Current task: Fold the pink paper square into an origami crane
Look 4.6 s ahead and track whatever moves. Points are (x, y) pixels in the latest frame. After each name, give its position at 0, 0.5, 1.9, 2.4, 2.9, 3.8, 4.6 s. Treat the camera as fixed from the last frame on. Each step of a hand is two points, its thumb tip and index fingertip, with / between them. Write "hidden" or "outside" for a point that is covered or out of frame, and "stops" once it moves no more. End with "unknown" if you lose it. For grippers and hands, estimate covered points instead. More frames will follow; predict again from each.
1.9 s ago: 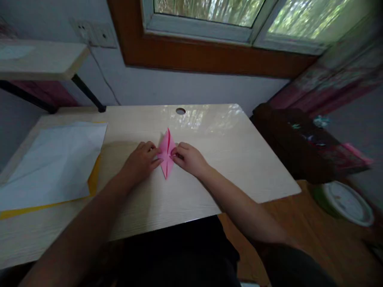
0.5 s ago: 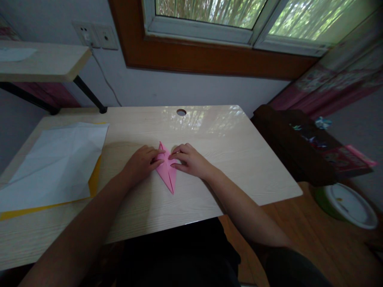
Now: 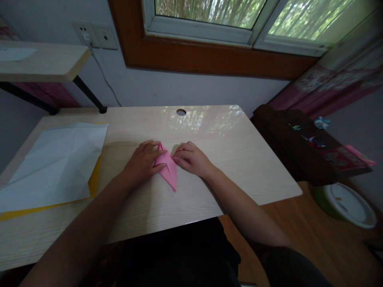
pink origami paper: (167, 166) (165, 159) stops
left hand: (164, 165)/(167, 153) (162, 159)/(160, 150) (160, 160)/(166, 155) (161, 163)/(159, 161) (157, 162)/(154, 162) (158, 161)/(164, 158) (157, 159)/(160, 157)
right hand: (175, 159)/(173, 160) (170, 172)/(168, 164) (176, 167)/(175, 159) stops

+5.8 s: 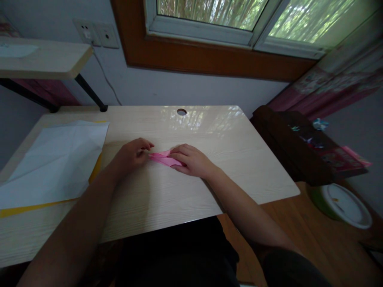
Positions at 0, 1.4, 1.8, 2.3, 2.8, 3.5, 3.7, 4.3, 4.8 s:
left hand: (147, 153)/(152, 151) (157, 159)/(166, 159) (157, 154)/(159, 146) (165, 164)/(160, 142) (160, 158)/(159, 142) (165, 171)/(158, 173) (164, 169)/(168, 163) (163, 167)/(165, 164) (163, 169)/(168, 167)
right hand: (174, 167)/(168, 158) (177, 163)/(174, 159) (176, 164)/(174, 159) (177, 156)/(173, 155) (172, 173)/(169, 158) (176, 169)/(170, 159) stops

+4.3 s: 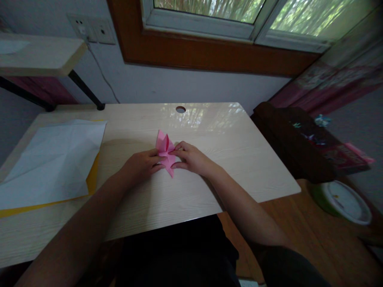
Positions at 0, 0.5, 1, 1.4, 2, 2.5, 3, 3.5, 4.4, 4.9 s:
left hand: (162, 166)/(164, 163) (163, 168)/(168, 165) (164, 167)/(172, 163) (163, 168)/(172, 165) (160, 152)/(156, 144) (163, 161)/(158, 152) (166, 164)/(161, 151) (164, 159)/(160, 144) (163, 154)/(156, 145) (162, 149)/(163, 142)
right hand: (172, 168)/(168, 156) (173, 168)/(169, 156) (173, 161)/(168, 151) (176, 152)/(172, 145) (178, 151)/(176, 151) (177, 152)/(175, 141) (176, 149)/(176, 151) (175, 151)/(175, 152) (176, 150)/(178, 142) (174, 156)/(176, 151)

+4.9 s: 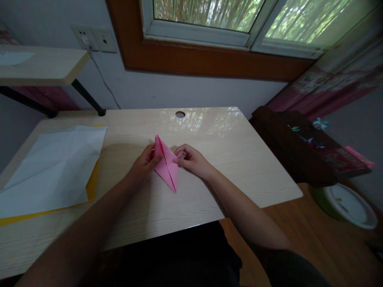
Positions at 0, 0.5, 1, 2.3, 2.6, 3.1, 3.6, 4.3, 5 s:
pink origami paper: (166, 163) (168, 169) (167, 178) (168, 164) (170, 165) (171, 164) (172, 165) (170, 164) (171, 160)
left hand: (163, 154)/(164, 147) (166, 157)/(164, 156) (163, 153)/(161, 144) (163, 163)/(166, 160) (165, 168)/(169, 167) (163, 167)/(168, 167) (162, 171)/(170, 167) (157, 166)/(161, 167) (156, 166)/(160, 168)
right hand: (174, 161)/(176, 156) (171, 160)/(172, 154) (169, 169)/(168, 169) (171, 163)/(171, 162) (174, 163)/(173, 164) (178, 168)/(177, 170) (180, 164)/(176, 167) (173, 173)/(169, 168) (173, 168)/(165, 166)

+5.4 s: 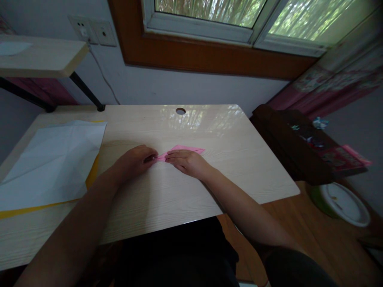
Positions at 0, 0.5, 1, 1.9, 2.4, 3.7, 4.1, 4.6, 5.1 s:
pink origami paper: (172, 153) (170, 155) (170, 157) (170, 157) (170, 157) (171, 160) stops
right hand: (173, 164)/(164, 163) (171, 164)/(165, 162) (171, 164)/(165, 161) (171, 163)/(163, 159) (172, 161)/(166, 158) (174, 159)/(166, 152) (174, 159)/(167, 154) (174, 161)/(165, 156) (173, 161)/(166, 157)

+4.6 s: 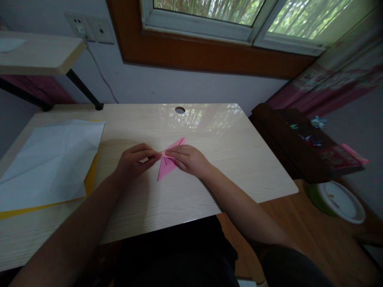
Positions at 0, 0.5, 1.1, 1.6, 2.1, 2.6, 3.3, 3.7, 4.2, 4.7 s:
pink origami paper: (168, 159) (168, 160) (169, 156) (169, 154) (170, 154) (172, 152) (172, 149) (169, 157) (166, 167) (161, 163)
left hand: (159, 158)/(161, 157) (157, 157)/(160, 156) (160, 165)/(164, 164) (161, 167)/(167, 165) (161, 169)/(169, 166) (162, 169)/(170, 167) (166, 170)/(174, 156) (162, 155)/(160, 140) (165, 154)/(164, 153) (156, 147)/(151, 156)
right hand: (173, 160)/(165, 155) (173, 161)/(165, 156) (170, 164)/(164, 152) (174, 158)/(168, 150) (170, 164)/(168, 149) (186, 144)/(182, 136) (182, 146)/(183, 134) (177, 150)/(174, 144) (168, 157)/(167, 155) (167, 157)/(168, 157)

